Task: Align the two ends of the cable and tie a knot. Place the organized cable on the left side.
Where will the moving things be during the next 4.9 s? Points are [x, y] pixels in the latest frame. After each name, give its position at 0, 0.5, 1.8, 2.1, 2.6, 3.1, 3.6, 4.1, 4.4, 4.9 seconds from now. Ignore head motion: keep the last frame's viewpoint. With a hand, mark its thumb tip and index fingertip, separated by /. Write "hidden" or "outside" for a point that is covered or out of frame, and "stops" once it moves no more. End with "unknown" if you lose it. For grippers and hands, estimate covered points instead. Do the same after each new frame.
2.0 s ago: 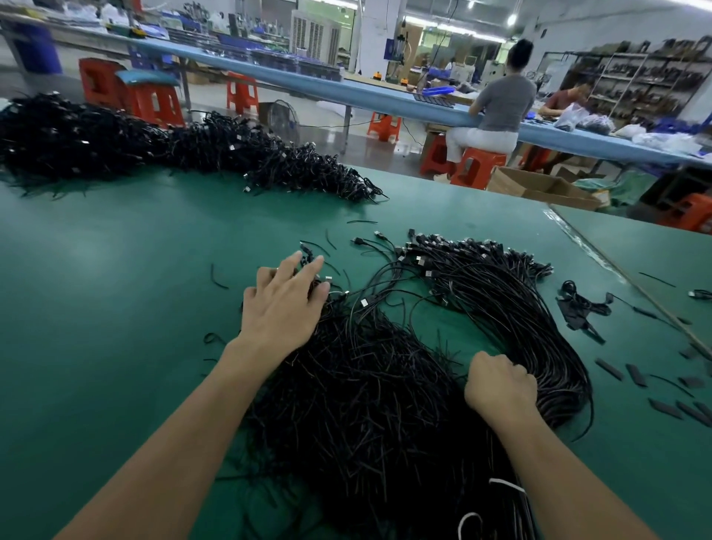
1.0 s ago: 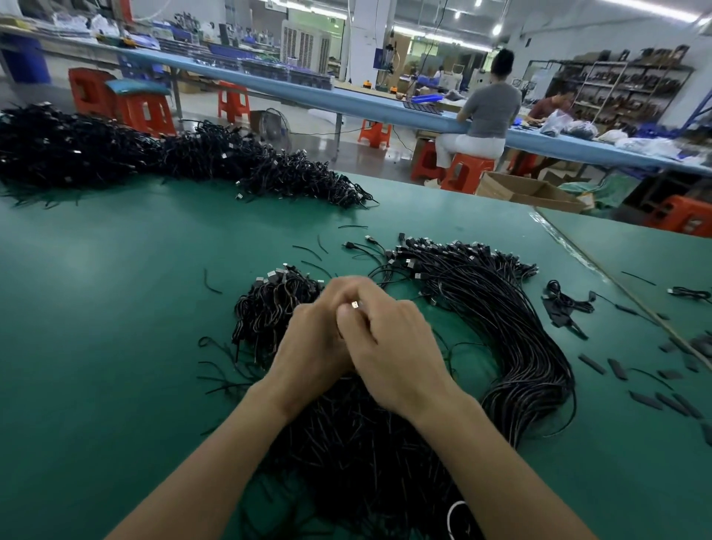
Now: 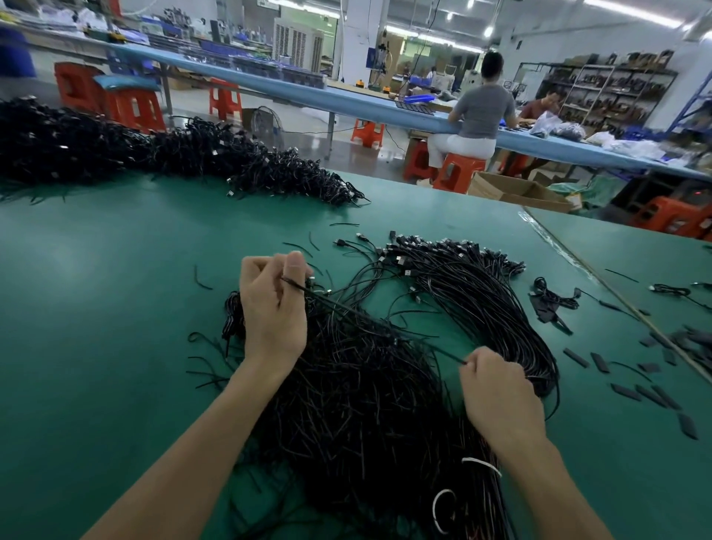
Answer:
black USB cable: [362, 315] [376, 328] [385, 341] [345, 350] [376, 340] [373, 352] [347, 346] [386, 366] [381, 364] [369, 356]
left hand: [293, 249]/[314, 276] [377, 310]/[366, 320] [392, 304]/[409, 361] [337, 282]/[368, 283] [383, 305]/[361, 361] [380, 323]/[389, 361] [345, 272]/[379, 292] [400, 334]/[368, 385] [391, 330]/[360, 390] [376, 304]/[399, 372]
right hand: [475, 361]/[469, 370] [352, 340]/[358, 342] [386, 331]/[385, 367] [359, 370]/[363, 393] [393, 325]/[387, 351] [378, 345]/[380, 354] [359, 367]/[352, 384] [394, 358]/[400, 357] [388, 355]/[403, 361] [370, 330]/[381, 336]

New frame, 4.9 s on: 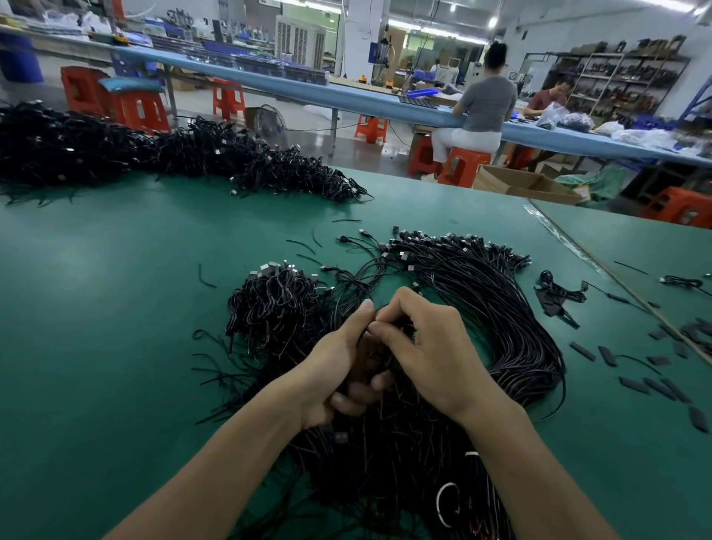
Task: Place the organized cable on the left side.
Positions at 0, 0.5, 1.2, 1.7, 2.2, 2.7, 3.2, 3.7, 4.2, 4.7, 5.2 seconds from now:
black USB cable: [369, 351] [325, 320] [366, 341] [346, 315] [353, 352] [369, 371] [366, 367] [386, 300] [384, 304] [394, 310] [361, 349]
black twist tie: hidden hidden [380, 329] [352, 317] hidden hidden hidden hidden hidden hidden [390, 321]
left hand: [376, 299]/[400, 367] [304, 277]/[339, 335] [372, 307]/[393, 318] [325, 270]/[370, 310] [368, 303]/[351, 354] [390, 410]/[373, 403] [397, 397]/[394, 383] [395, 317]/[393, 300] [353, 302]/[390, 295] [392, 330]/[375, 328] [382, 296]/[382, 335]
right hand: [370, 324]/[381, 331] [386, 380]/[403, 391] [380, 330]/[364, 320] [368, 331]/[365, 334] [361, 346]/[358, 346] [360, 361]/[362, 355] [360, 351]/[365, 354] [393, 302]/[387, 306] [378, 324]/[374, 327] [399, 311]/[396, 310] [385, 329]/[382, 332]

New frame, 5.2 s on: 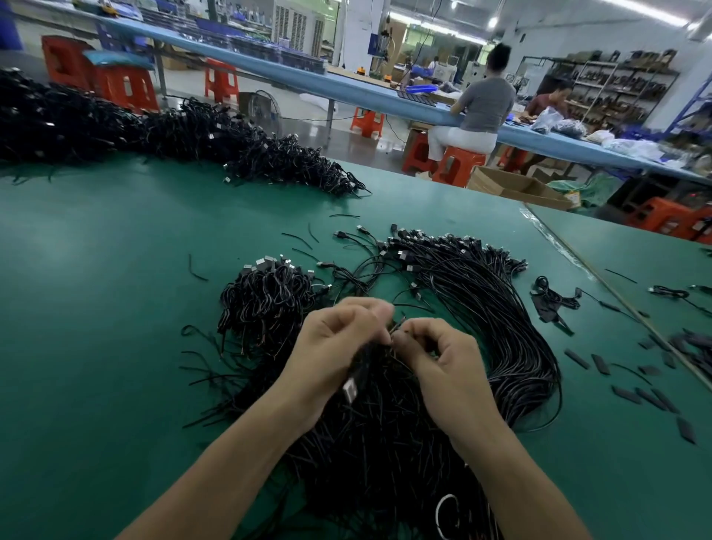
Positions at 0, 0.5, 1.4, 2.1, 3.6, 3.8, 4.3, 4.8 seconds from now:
black USB cable: [366, 356] [387, 323] [319, 260] hidden hidden hidden hidden hidden
black USB cable: hidden hidden hidden [394, 278] [385, 345] [384, 347] [367, 339] [379, 354]
left hand: [393, 302]/[392, 344] [367, 293]/[407, 329] [327, 272]/[316, 238] [391, 313]/[387, 273] [378, 337]/[366, 354] [373, 345]/[400, 352] [354, 275]/[395, 306] [386, 303]/[391, 365]
right hand: [390, 335]/[387, 338] [386, 333]/[383, 337] [390, 306]/[399, 275] [400, 279]/[386, 260] [402, 341]/[400, 354] [387, 344]/[380, 353] [383, 334]/[379, 364] [377, 339]/[383, 351]

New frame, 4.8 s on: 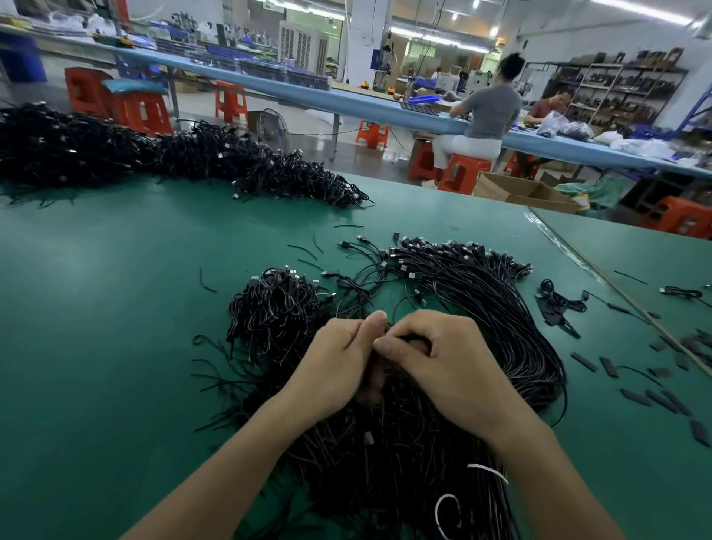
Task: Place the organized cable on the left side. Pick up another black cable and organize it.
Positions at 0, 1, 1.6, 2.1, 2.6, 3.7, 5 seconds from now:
black USB cable: [376, 356] [333, 331] [366, 340] [361, 353] [340, 340] [342, 352] [344, 339]
left hand: [382, 308]/[387, 367] [302, 270]/[328, 265] [369, 296]/[358, 354] [356, 308]/[376, 331] [320, 284]/[352, 300] [336, 294]/[359, 289] [352, 322]/[352, 296]
right hand: [373, 342]/[379, 354] [377, 364]/[385, 384] [388, 331]/[389, 356] [379, 377]/[387, 390] [376, 388]/[380, 393] [372, 408]/[378, 412] [366, 419]/[375, 425]

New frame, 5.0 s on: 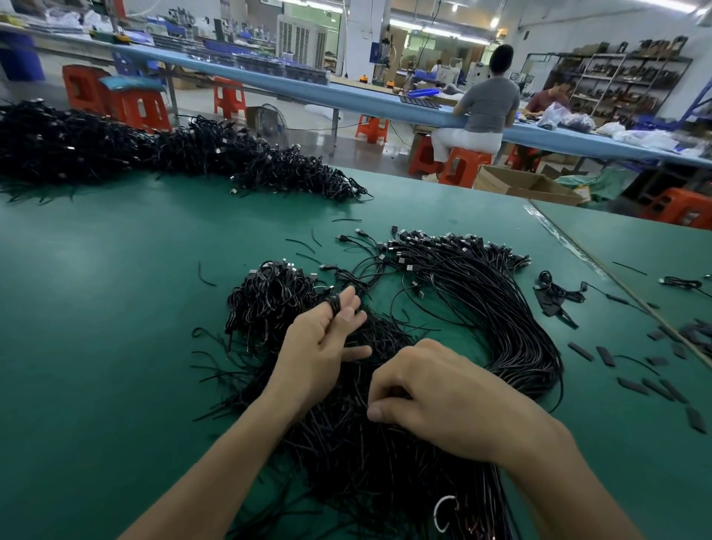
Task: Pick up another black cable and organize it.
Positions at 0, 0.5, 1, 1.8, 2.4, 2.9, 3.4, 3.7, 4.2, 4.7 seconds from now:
black USB cable: [339, 328] [360, 368] [349, 377] [323, 322] [327, 306] [346, 327] [352, 316] [342, 358] [358, 369] [363, 373]
black twist tie: hidden hidden hidden hidden hidden [380, 312] [360, 297] [331, 316] [360, 348] hidden
left hand: [348, 312]/[348, 287] [375, 318]/[385, 393] [376, 331]/[343, 380] [321, 289]/[324, 340] [325, 268]/[349, 316] [350, 290]/[368, 346] [336, 275]/[376, 323] [360, 296]/[351, 348] [403, 403]/[386, 383] [394, 403]/[380, 392]
right hand: [361, 405]/[369, 411] [378, 342]/[386, 348] [368, 357]/[379, 356] [389, 343]/[404, 353] [370, 378]/[376, 383] [389, 305]/[392, 309] [362, 338]/[357, 338] [351, 347]/[351, 349] [365, 361]/[365, 352] [353, 359]/[359, 364]

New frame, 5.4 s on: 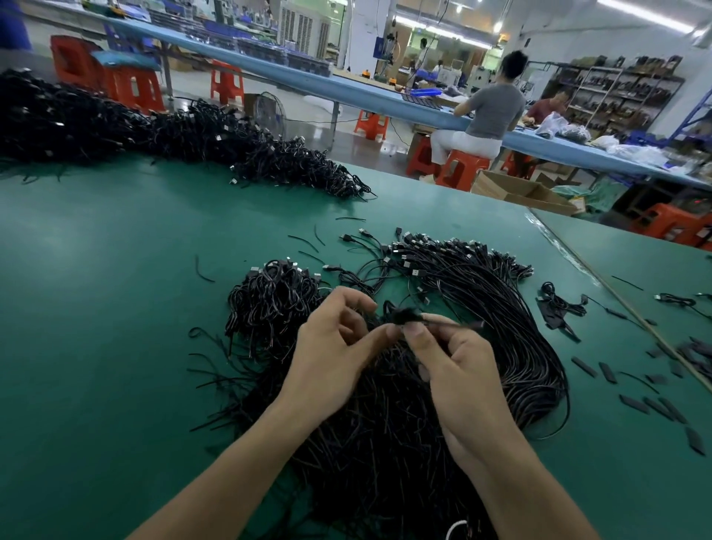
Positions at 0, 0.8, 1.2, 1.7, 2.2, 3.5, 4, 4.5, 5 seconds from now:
black USB cable: [403, 320] [395, 323] [380, 326] [395, 320] [398, 331] hidden hidden hidden hidden
bundled black USB cable: [353, 279] [353, 279] [353, 279] [353, 279] [353, 279] [360, 278] [361, 279] [328, 291] hidden
left hand: [399, 328]/[380, 314] [403, 337]/[390, 345] [359, 315]/[412, 306] [409, 335]/[393, 347] [404, 349]/[411, 328] [335, 300]/[373, 270] [346, 289]/[368, 276] [319, 327]/[318, 311] [348, 306]/[357, 296]
right hand: [406, 323]/[393, 334] [400, 322]/[393, 337] [387, 337]/[378, 347] [403, 319]/[397, 328] [396, 342]/[380, 352] [393, 376]/[387, 389] [415, 358]/[409, 367] [391, 326]/[383, 314] [420, 283]/[409, 285]

